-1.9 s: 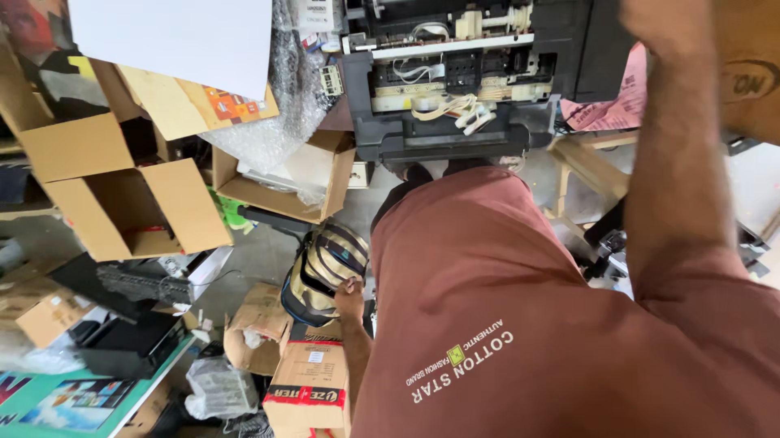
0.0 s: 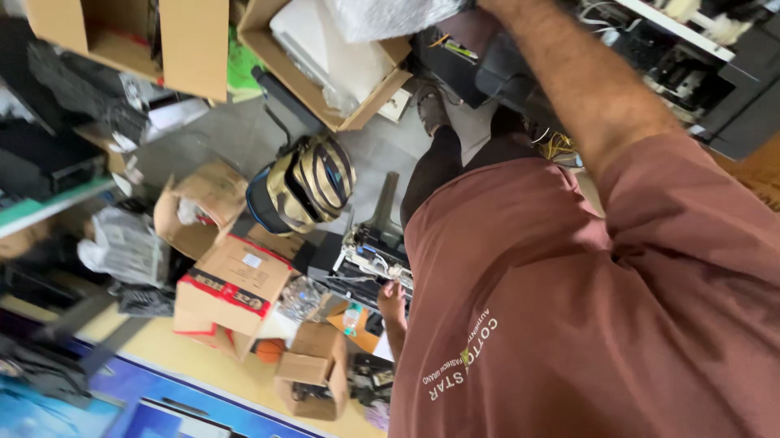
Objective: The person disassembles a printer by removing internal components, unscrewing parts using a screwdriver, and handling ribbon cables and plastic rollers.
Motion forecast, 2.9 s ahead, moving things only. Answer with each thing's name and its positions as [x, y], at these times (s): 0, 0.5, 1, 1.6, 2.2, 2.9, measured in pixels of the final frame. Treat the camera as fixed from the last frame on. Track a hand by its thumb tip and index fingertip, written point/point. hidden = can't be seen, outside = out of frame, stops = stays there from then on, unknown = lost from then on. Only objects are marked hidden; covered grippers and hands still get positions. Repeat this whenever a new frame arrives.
small cream plastic slotted bracket: hidden [517, 37] [655, 118] [676, 122] [688, 126] [705, 129]
left hand: [399, 266]/[396, 265] [391, 253]/[389, 256] [587, 137]/[591, 125] [763, 168]/[752, 157] [774, 190]/outside outside

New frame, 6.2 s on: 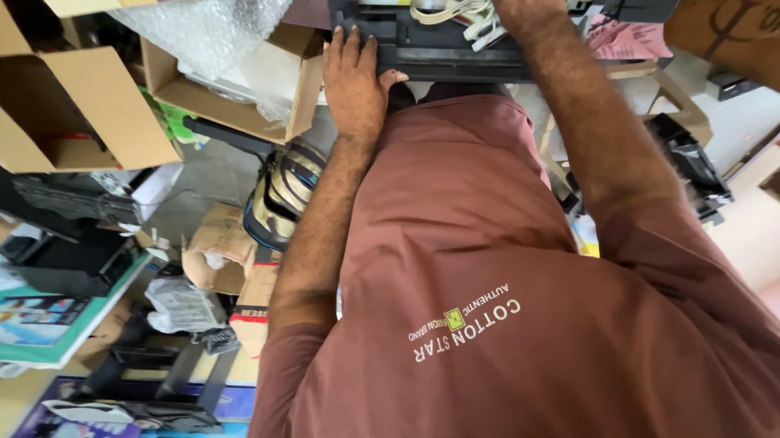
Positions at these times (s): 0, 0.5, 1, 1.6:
left hand: [403, 77]/[370, 39] [422, 49]/[408, 12] outside [502, 16]/outside

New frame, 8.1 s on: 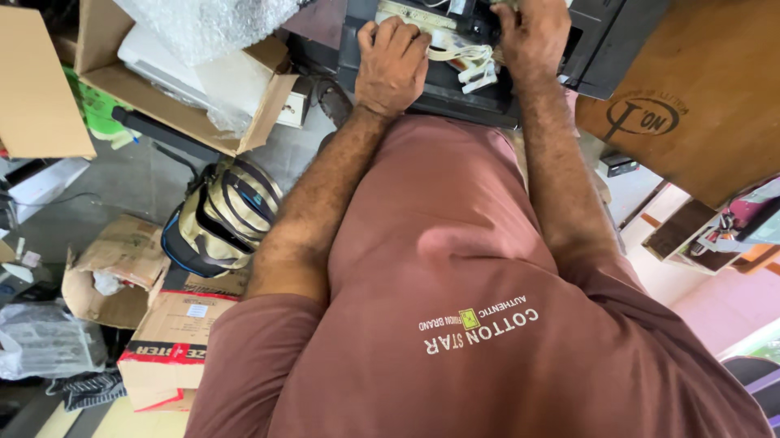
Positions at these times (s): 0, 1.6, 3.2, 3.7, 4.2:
left hand: [426, 59]/[429, 38] [431, 53]/[434, 32] [432, 61]/[432, 38] [470, 23]/outside outside

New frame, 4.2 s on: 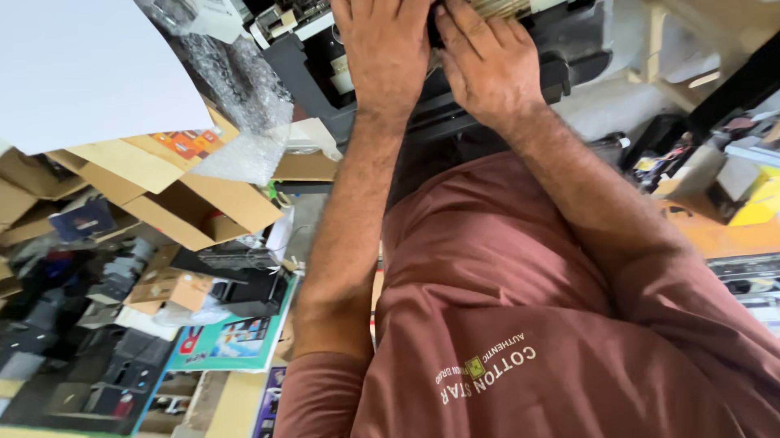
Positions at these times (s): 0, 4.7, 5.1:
left hand: [421, 8]/outside [395, 162]/[385, 160] [427, 30]/[426, 1]

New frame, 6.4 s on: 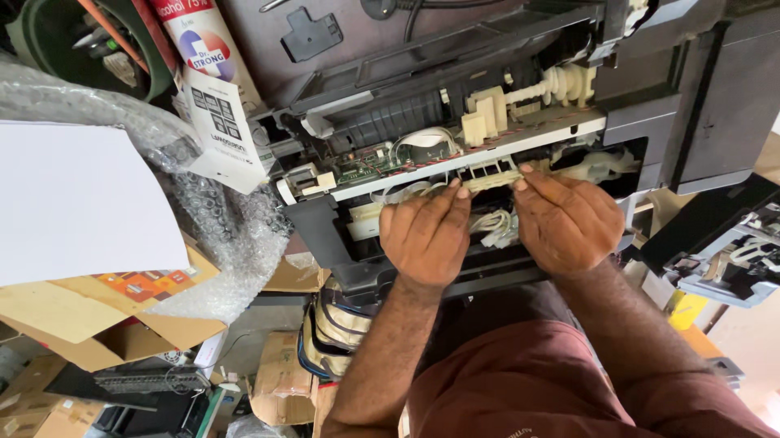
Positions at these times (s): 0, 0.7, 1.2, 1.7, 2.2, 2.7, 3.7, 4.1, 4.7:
small cream plastic slotted bracket: [490, 174] [490, 155] [483, 161] hidden hidden hidden hidden hidden hidden
left hand: [466, 188]/[464, 187] [475, 173]/[463, 167] [492, 243]/[482, 249] [376, 371]/[369, 376] [360, 324]/[354, 321] [397, 326]/[389, 324] [343, 319]/[334, 313] [369, 315]/[361, 307] [368, 300]/[361, 293]
right hand: [520, 178]/[527, 189] [507, 165]/[506, 158] [502, 179]/[497, 174] [495, 207]/[490, 182] [571, 308]/[577, 300] [600, 311]/[602, 297] [568, 305]/[573, 299] [577, 312]/[583, 303] [583, 321]/[588, 310]

